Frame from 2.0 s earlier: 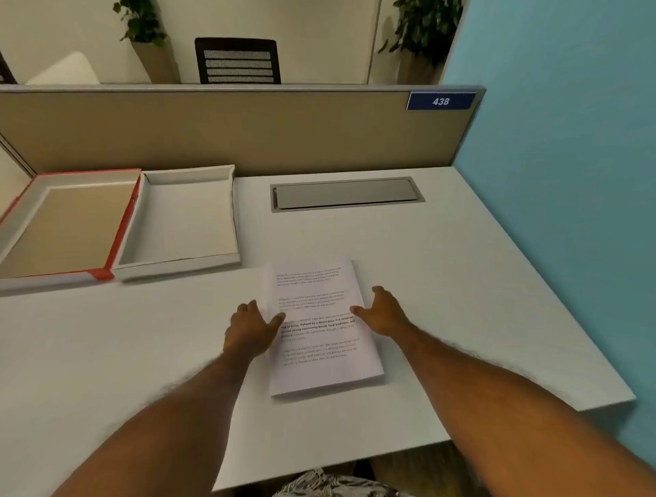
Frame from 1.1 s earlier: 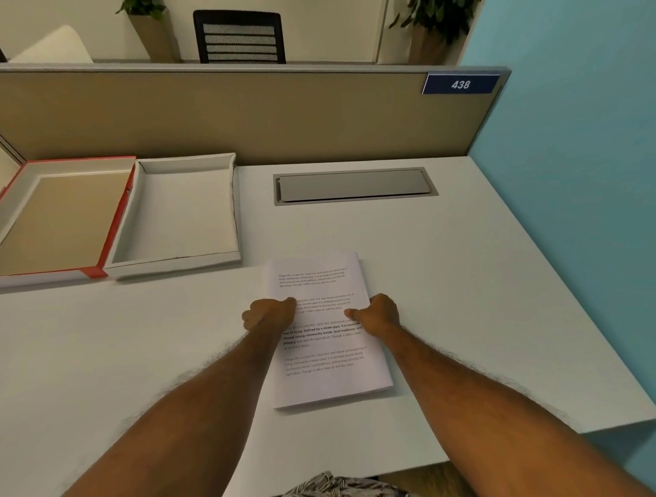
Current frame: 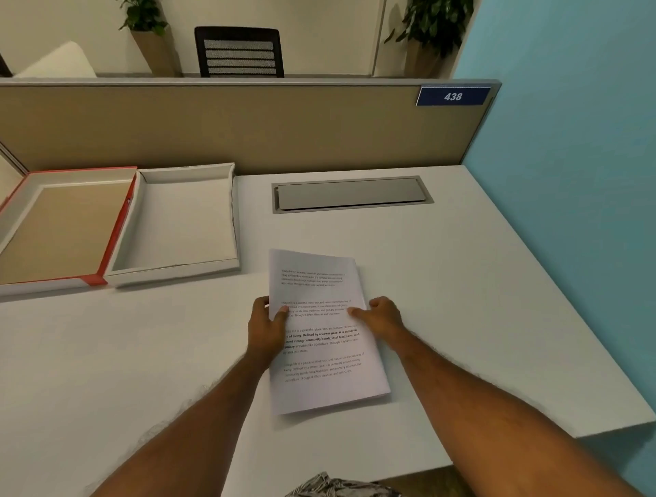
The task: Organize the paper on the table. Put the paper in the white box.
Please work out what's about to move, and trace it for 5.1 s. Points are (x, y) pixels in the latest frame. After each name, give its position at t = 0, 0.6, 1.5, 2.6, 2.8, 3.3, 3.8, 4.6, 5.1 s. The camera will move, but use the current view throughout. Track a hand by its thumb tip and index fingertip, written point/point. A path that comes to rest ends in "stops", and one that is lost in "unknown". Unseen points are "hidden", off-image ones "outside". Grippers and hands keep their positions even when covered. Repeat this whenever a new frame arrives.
stack of printed paper: (323, 330) (327, 283) (324, 288) (322, 285) (321, 281) (318, 283) (300, 312) (198, 263) (173, 213)
left hand: (285, 305)/(274, 300) (284, 273)/(278, 262) (249, 222)/(267, 239) (294, 295)/(273, 274) (286, 289)/(272, 273) (281, 271)/(268, 272) (235, 299)/(258, 309) (131, 260)/(154, 267) (117, 205)/(134, 213)
right hand: (348, 309)/(366, 306) (361, 260)/(359, 259) (393, 215)/(375, 230) (351, 294)/(361, 280) (350, 292)/(357, 282) (351, 277)/(356, 267) (338, 293)/(334, 293) (252, 232)/(236, 245) (221, 191)/(211, 203)

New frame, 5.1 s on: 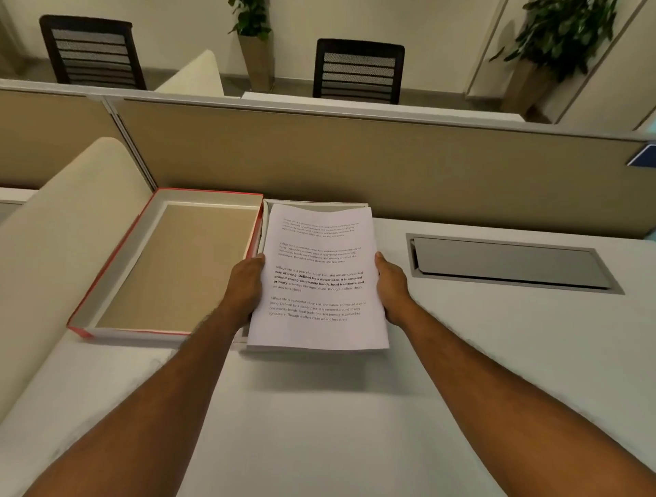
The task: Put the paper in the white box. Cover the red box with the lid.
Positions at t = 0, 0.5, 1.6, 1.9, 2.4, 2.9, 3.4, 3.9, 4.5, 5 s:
red box lid: (178, 265) (178, 265) (178, 265) (178, 265) (178, 265) (178, 265) (178, 265) (175, 257) (206, 224) (258, 212)
left hand: (260, 257)/(277, 269) (266, 245)/(271, 262) (295, 278)/(271, 263) (302, 282)/(273, 260) (272, 295)/(251, 264) (191, 327)/(164, 297) (142, 313)/(68, 320) (104, 300)/(51, 290) (177, 280)/(108, 243) (250, 291)/(214, 255)
right hand: (376, 254)/(359, 265) (357, 244)/(350, 259) (315, 290)/(339, 262) (312, 288)/(335, 260) (292, 289)/(312, 255) (220, 324)/(238, 282) (218, 335)/(218, 329) (225, 328)/(216, 332) (186, 202)/(193, 219) (217, 224)/(259, 207)

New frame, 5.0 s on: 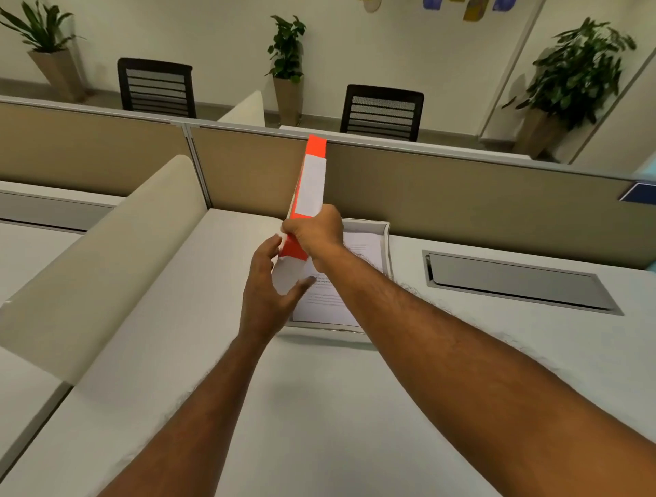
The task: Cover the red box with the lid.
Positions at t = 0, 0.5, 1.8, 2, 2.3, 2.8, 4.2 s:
red box lid: (304, 217) (313, 241) (340, 270) stops
left hand: (303, 271)/(276, 243) (257, 303)/(259, 316) (290, 318)/(286, 312) (296, 317)/(286, 306) (304, 289)/(278, 277) (333, 277)/(314, 254) (325, 307)/(305, 277)
right hand: (281, 219)/(310, 210) (347, 247)/(354, 247) (398, 314)/(394, 304) (396, 318)/(394, 312) (396, 297)/(406, 288) (373, 246)/(384, 233) (364, 311)/(379, 289)

